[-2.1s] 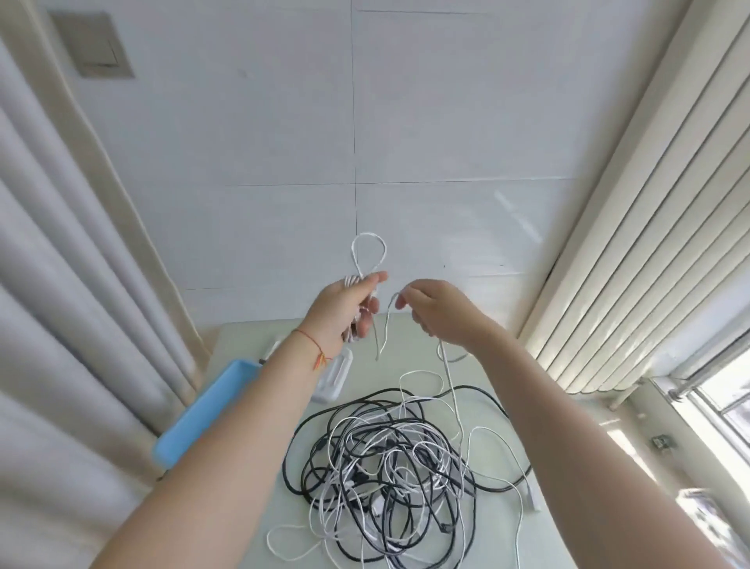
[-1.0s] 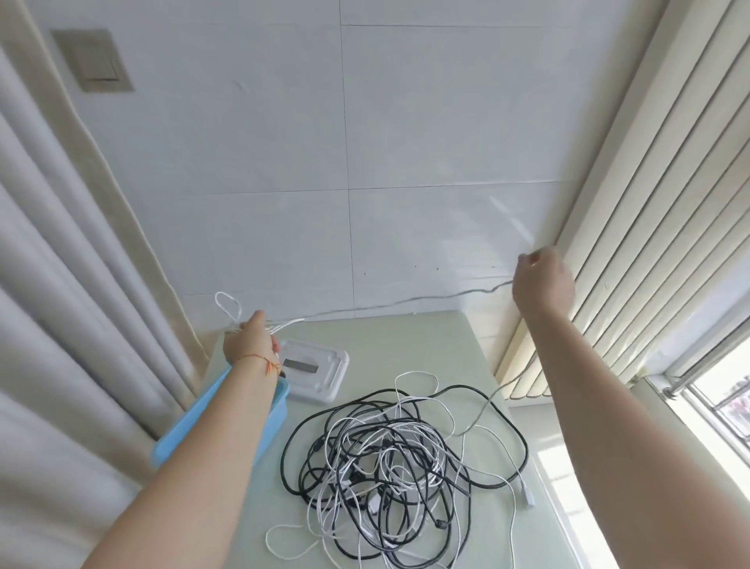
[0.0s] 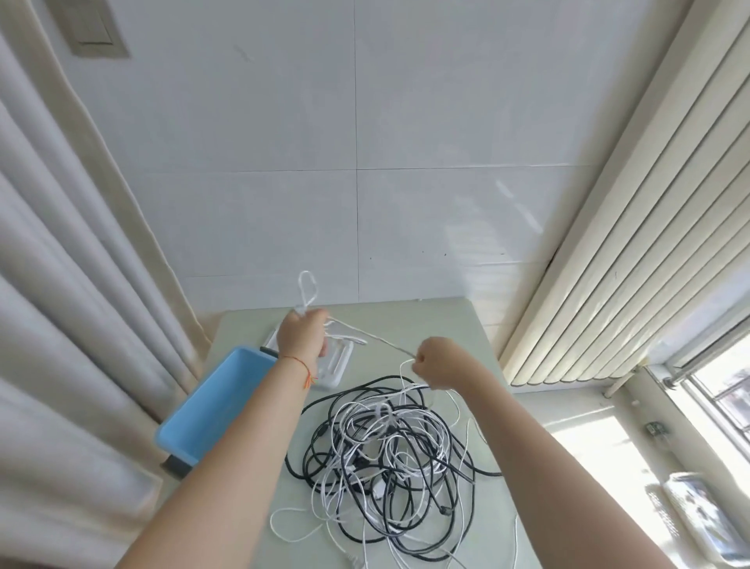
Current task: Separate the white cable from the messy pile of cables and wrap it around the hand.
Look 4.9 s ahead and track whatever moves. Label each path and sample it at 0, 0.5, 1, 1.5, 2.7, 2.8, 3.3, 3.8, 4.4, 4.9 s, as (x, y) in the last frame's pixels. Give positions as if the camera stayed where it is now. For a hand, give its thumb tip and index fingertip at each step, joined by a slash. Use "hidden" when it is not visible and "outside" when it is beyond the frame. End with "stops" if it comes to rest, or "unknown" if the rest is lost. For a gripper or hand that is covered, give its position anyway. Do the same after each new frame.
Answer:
white cable: (352, 330) (376, 290) (358, 325) (366, 307) (369, 290) (354, 294) (361, 326) (400, 313) (346, 294) (370, 314)
left hand: (322, 317)/(320, 319) (295, 326)/(290, 335) (344, 292)/(353, 304) (330, 264)/(342, 277) (393, 288)/(378, 309) (377, 294)/(367, 313) (391, 327)/(372, 349) (375, 271)/(359, 309) (376, 290)/(365, 317) (398, 322)/(384, 329)
right hand: (423, 363)/(425, 371) (492, 221)/(488, 181) (452, 174)/(442, 184) (401, 273)/(408, 280) (383, 305)/(386, 319) (418, 303)/(417, 318) (373, 333)/(379, 327) (403, 324)/(426, 347) (417, 323)/(408, 336) (427, 334)/(421, 334)

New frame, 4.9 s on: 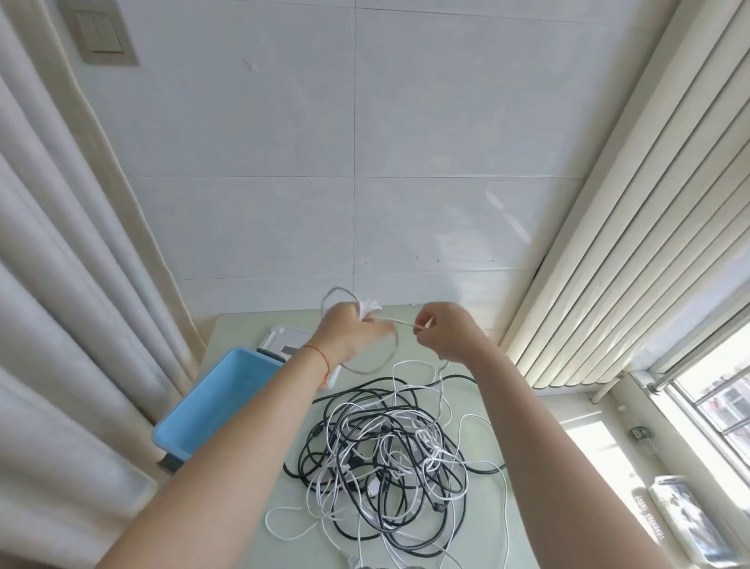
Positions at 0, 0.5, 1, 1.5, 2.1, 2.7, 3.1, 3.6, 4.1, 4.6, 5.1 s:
white cable: (368, 312) (373, 310) (369, 291) (303, 289) (360, 302) (294, 304) (371, 296) (282, 302) (367, 302) (370, 320) (378, 329)
left hand: (395, 319)/(381, 326) (374, 303)/(383, 312) (382, 287)/(390, 303) (271, 268)/(289, 271) (374, 279)/(393, 287) (298, 297)/(309, 307) (405, 292)/(381, 317) (273, 301)/(285, 305) (371, 298)/(371, 320) (369, 280)/(356, 309) (362, 280)/(334, 313)
right hand: (422, 331)/(416, 331) (403, 287)/(424, 318) (403, 279)/(398, 280) (443, 326)/(456, 330) (381, 306)/(407, 332) (473, 292)/(475, 331) (379, 326)/(390, 339) (482, 279)/(487, 298) (459, 276)/(455, 279) (374, 312)/(368, 289) (365, 321)/(353, 295)

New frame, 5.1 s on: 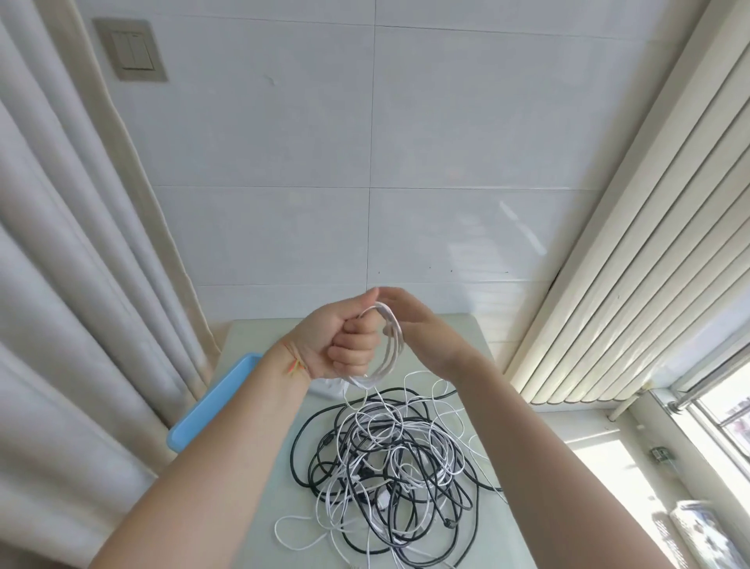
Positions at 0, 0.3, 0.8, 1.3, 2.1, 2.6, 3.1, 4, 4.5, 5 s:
white cable: (393, 340) (354, 342) (348, 320) (381, 348) (376, 361) (369, 331) (356, 300) (390, 356) (393, 355) (351, 313)
left hand: (378, 291)/(350, 324) (341, 302)/(329, 324) (350, 274)/(351, 298) (400, 319)/(379, 352) (401, 316)/(394, 334) (347, 282)/(341, 302) (379, 299)/(388, 321) (396, 369)/(367, 370) (390, 324)/(363, 344) (347, 270)/(368, 278)
right hand: (379, 331)/(369, 306) (416, 337)/(414, 336) (395, 378)/(395, 381) (400, 341)/(401, 358) (387, 305)/(389, 323) (401, 343)/(402, 365) (387, 365)/(387, 371) (388, 347)/(409, 340) (400, 336)/(413, 339) (384, 365)/(380, 381)

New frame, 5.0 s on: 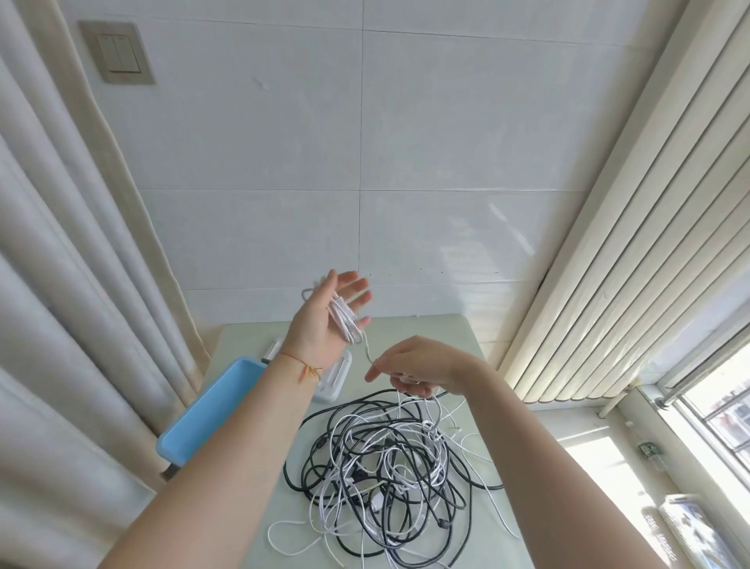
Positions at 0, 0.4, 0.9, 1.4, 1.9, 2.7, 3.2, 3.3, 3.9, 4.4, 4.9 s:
white cable: (342, 314) (366, 317) (363, 322) (377, 344) (389, 346) (317, 317) (361, 321) (363, 329) (362, 330) (368, 336) (362, 322)
left hand: (338, 271)/(359, 279) (392, 328)/(380, 353) (385, 326)/(372, 355) (385, 319)/(346, 333) (385, 311)/(366, 337) (291, 270)/(307, 261) (391, 324)/(386, 356) (394, 323)/(386, 353) (341, 278)/(325, 308) (376, 291)/(378, 323) (400, 325)/(385, 356)
right hand: (376, 365)/(372, 381) (391, 365)/(399, 367) (397, 342)/(393, 355) (418, 356)/(414, 352) (407, 321)/(399, 328) (408, 386)/(410, 379) (389, 351)/(387, 364) (384, 351)/(393, 367) (418, 356)/(422, 351) (381, 374)/(373, 382) (395, 398)/(371, 380)

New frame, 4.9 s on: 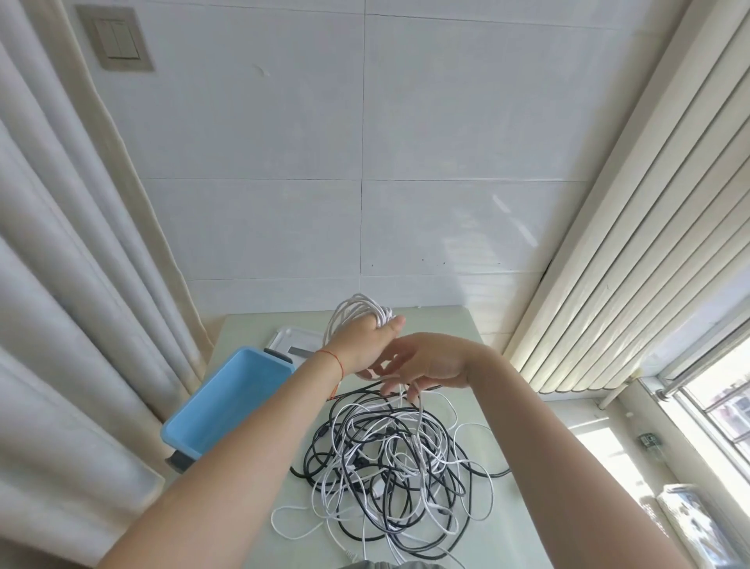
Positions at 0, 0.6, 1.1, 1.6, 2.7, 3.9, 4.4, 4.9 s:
white cable: (363, 311) (371, 330) (374, 333) (381, 335) (399, 371) (378, 320) (372, 342) (349, 316)
left hand: (402, 314)/(387, 345) (399, 328)/(391, 356) (398, 315)/(397, 329) (405, 372)/(375, 376) (402, 316)/(400, 333) (406, 323)/(391, 357) (361, 295)/(388, 307) (375, 323)/(374, 333)
right hand: (397, 387)/(372, 369) (406, 369)/(398, 362) (406, 326)/(403, 337) (417, 324)/(417, 326) (392, 300)/(396, 335) (404, 371)/(391, 370) (412, 356)/(412, 334) (408, 329)/(408, 338)

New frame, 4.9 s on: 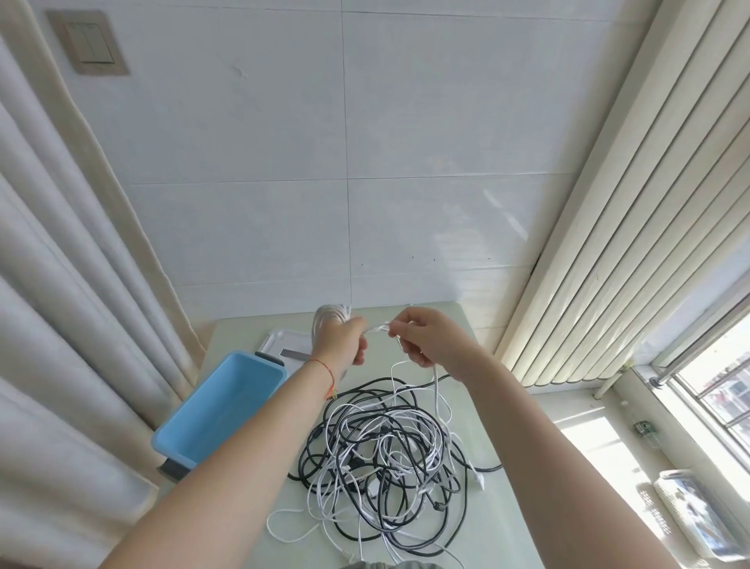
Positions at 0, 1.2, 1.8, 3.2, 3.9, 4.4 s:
white cable: (335, 317) (331, 348) (361, 362) (355, 314) (397, 355) (342, 327)
left hand: (362, 322)/(361, 332) (335, 311)/(340, 324) (379, 314)/(372, 330) (377, 295)/(396, 318) (396, 315)/(380, 340) (351, 291)/(358, 302)
right hand: (394, 328)/(394, 336) (462, 289)/(455, 312) (391, 326)/(380, 324) (377, 356)/(380, 369) (396, 333)/(393, 330) (393, 395)/(370, 384)

